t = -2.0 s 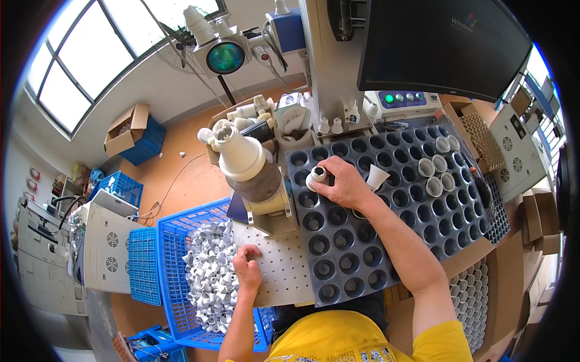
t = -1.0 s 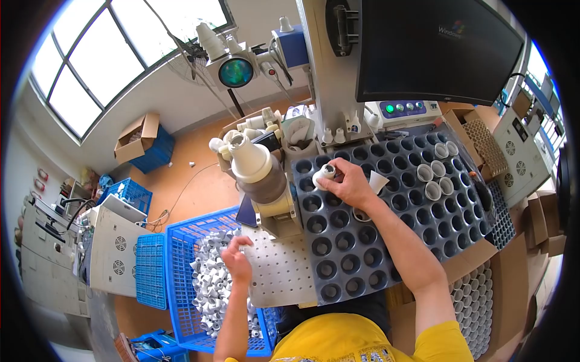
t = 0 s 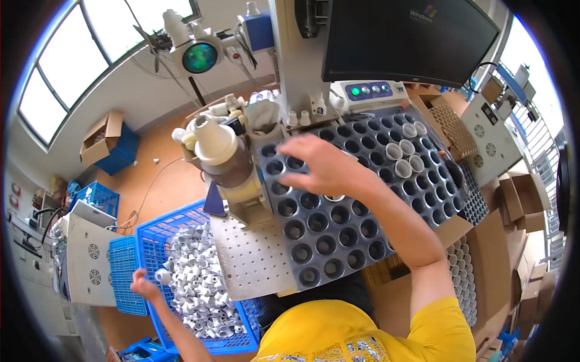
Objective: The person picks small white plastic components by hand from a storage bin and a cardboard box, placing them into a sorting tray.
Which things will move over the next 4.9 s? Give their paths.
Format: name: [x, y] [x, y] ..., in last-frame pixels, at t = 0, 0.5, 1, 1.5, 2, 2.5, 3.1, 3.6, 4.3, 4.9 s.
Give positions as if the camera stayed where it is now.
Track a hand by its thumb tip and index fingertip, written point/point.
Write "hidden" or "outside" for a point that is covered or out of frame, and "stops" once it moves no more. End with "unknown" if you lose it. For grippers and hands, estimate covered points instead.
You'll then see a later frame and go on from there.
white plastic cone housing: [208, 133] [208, 133] [208, 133] [208, 133] [208, 133] [208, 133] [208, 133] [136, 185] hidden hidden
white plastic cone housing: [334, 196] [312, 175] [297, 153] [306, 153] [286, 155] [289, 155] [291, 104] [213, 122] [208, 132] [208, 132]
left hand: [141, 276]/[147, 274] [252, 251]/[252, 243] [271, 247]/[270, 249] [271, 250]/[270, 251] [259, 254]/[266, 248] [242, 252]/[250, 246] [167, 133]/[182, 115] [110, 177]/[135, 172] [163, 289]/[162, 281] [235, 246]/[227, 236]
right hand: [286, 179]/[282, 150] [320, 181]/[315, 167] [295, 155]/[305, 155] [298, 158]/[303, 156] [284, 162]/[297, 157] [286, 161]/[299, 157] [291, 101]/[309, 112] [209, 130]/[235, 132] [326, 142]/[333, 131] [351, 170]/[341, 154]

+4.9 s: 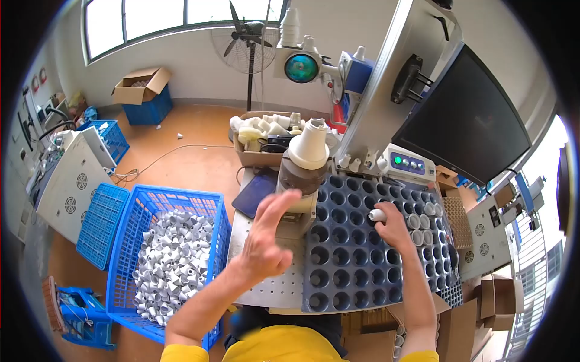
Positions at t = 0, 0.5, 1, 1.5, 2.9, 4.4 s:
white plastic cone housing: [378, 215] [380, 216] [387, 207] [362, 190] [368, 194] [364, 134]
left hand: [288, 247]/[285, 234] [300, 208]/[300, 179] [268, 259]/[271, 252] [257, 259]/[266, 254] [258, 257]/[265, 255] [312, 118]/[321, 129]
right hand: [381, 223]/[378, 207] [381, 222]/[380, 207] [380, 213]/[386, 199] [354, 193]/[360, 183] [360, 196]/[365, 189] [360, 131]/[354, 132]

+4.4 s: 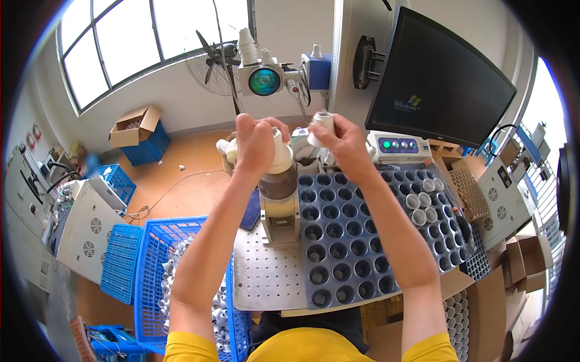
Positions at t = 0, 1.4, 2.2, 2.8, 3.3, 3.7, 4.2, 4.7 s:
white plastic cone housing: [321, 128] [271, 145] [271, 145] [271, 145] [271, 145] [271, 145] [273, 147] [170, 238]
white plastic cone housing: [428, 185] [430, 182] [385, 199] [385, 200] [386, 201] [381, 187] [320, 137] [273, 146]
white plastic cone housing: [438, 185] [438, 185] [438, 185] [438, 185] [438, 185] [438, 185] [438, 185] [400, 182]
left hand: [265, 127]/[277, 135] [269, 276]/[274, 271] [267, 275]/[274, 270] [265, 276]/[275, 269] [233, 235]/[244, 234] [219, 155]/[234, 148] [261, 130]/[273, 146] [169, 231]/[171, 234]
right hand: [314, 126]/[313, 129] [425, 187]/[431, 181] [381, 204]/[389, 196] [379, 204]/[395, 204] [381, 203]/[394, 205] [379, 190]/[395, 194] [317, 138]/[335, 147] [305, 163]/[316, 164]

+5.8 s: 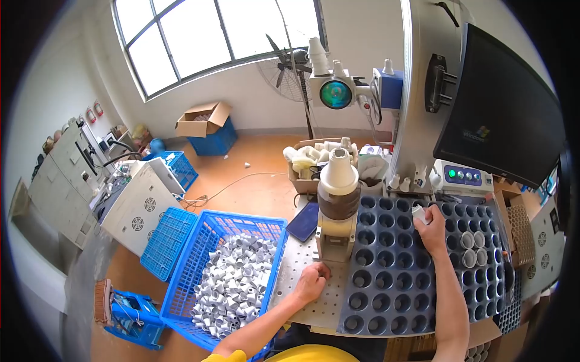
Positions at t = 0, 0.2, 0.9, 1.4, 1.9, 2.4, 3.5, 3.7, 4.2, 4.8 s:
white plastic cone housing: [420, 215] [421, 215] [421, 217] [421, 217] [421, 217] [406, 162] [337, 165] stops
white plastic cone housing: [481, 257] [481, 257] [481, 257] [481, 257] [481, 257] [481, 257] [482, 255] [495, 238] [401, 215] [408, 216]
left hand: [319, 278]/[324, 276] [320, 277]/[325, 275] [320, 277]/[325, 276] [318, 279]/[326, 276] [281, 227]/[293, 231] [325, 145]/[337, 137] [266, 262]/[272, 259] [315, 282]/[324, 278] stops
right hand: [418, 220]/[430, 220] [418, 220]/[430, 220] [418, 220]/[431, 221] [418, 220]/[430, 221] [417, 221]/[431, 222] [403, 161]/[420, 174] [479, 266]/[481, 242] [489, 247]/[495, 229] [400, 221]/[410, 217] [404, 222]/[418, 225]

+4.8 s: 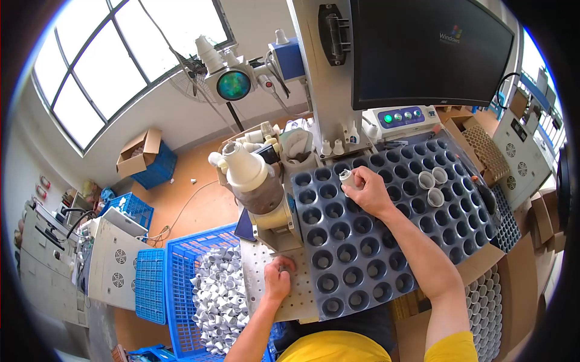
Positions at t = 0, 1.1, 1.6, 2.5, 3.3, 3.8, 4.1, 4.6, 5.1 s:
white plastic cone housing: [349, 179] [350, 181] [343, 158] [239, 159] stops
white plastic cone housing: [439, 176] [439, 176] [439, 176] [439, 176] [360, 175] [345, 181] [344, 180] [345, 181] [340, 175]
left hand: [281, 275]/[291, 269] [218, 251]/[229, 246] [207, 139]/[231, 135] [180, 281]/[185, 280] [275, 277]/[282, 272] stops
right hand: [346, 187]/[362, 185] [347, 188]/[363, 187] [341, 159]/[356, 164] [399, 172]/[407, 152] [366, 182]/[371, 172] [341, 189]/[356, 184] stops

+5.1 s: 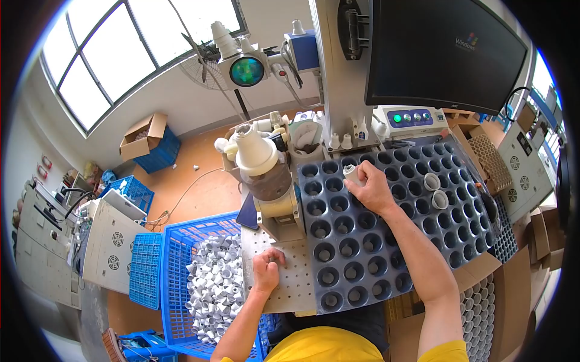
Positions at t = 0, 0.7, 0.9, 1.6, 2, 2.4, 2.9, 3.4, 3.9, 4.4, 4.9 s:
white plastic cone housing: [249, 142] [249, 142] [235, 149] hidden hidden hidden hidden hidden hidden hidden hidden
white plastic cone housing: [348, 168] [343, 158] [286, 127] [248, 143] [248, 143] [248, 143] [248, 143] [248, 143] [248, 143] [248, 143] [240, 147]
white plastic cone housing: [440, 199] [440, 199] [440, 199] [423, 188] [411, 181] [364, 175] [366, 176] [366, 177] [365, 178] [367, 176] [293, 125]
left hand: [271, 267]/[280, 263] [222, 137]/[238, 131] [224, 131]/[235, 144] [176, 269]/[181, 269] [269, 269]/[277, 262] [286, 271]/[294, 266] [285, 270]/[293, 264] [285, 270]/[293, 264] [284, 271]/[293, 263] [231, 231]/[245, 222] [227, 134]/[238, 141]

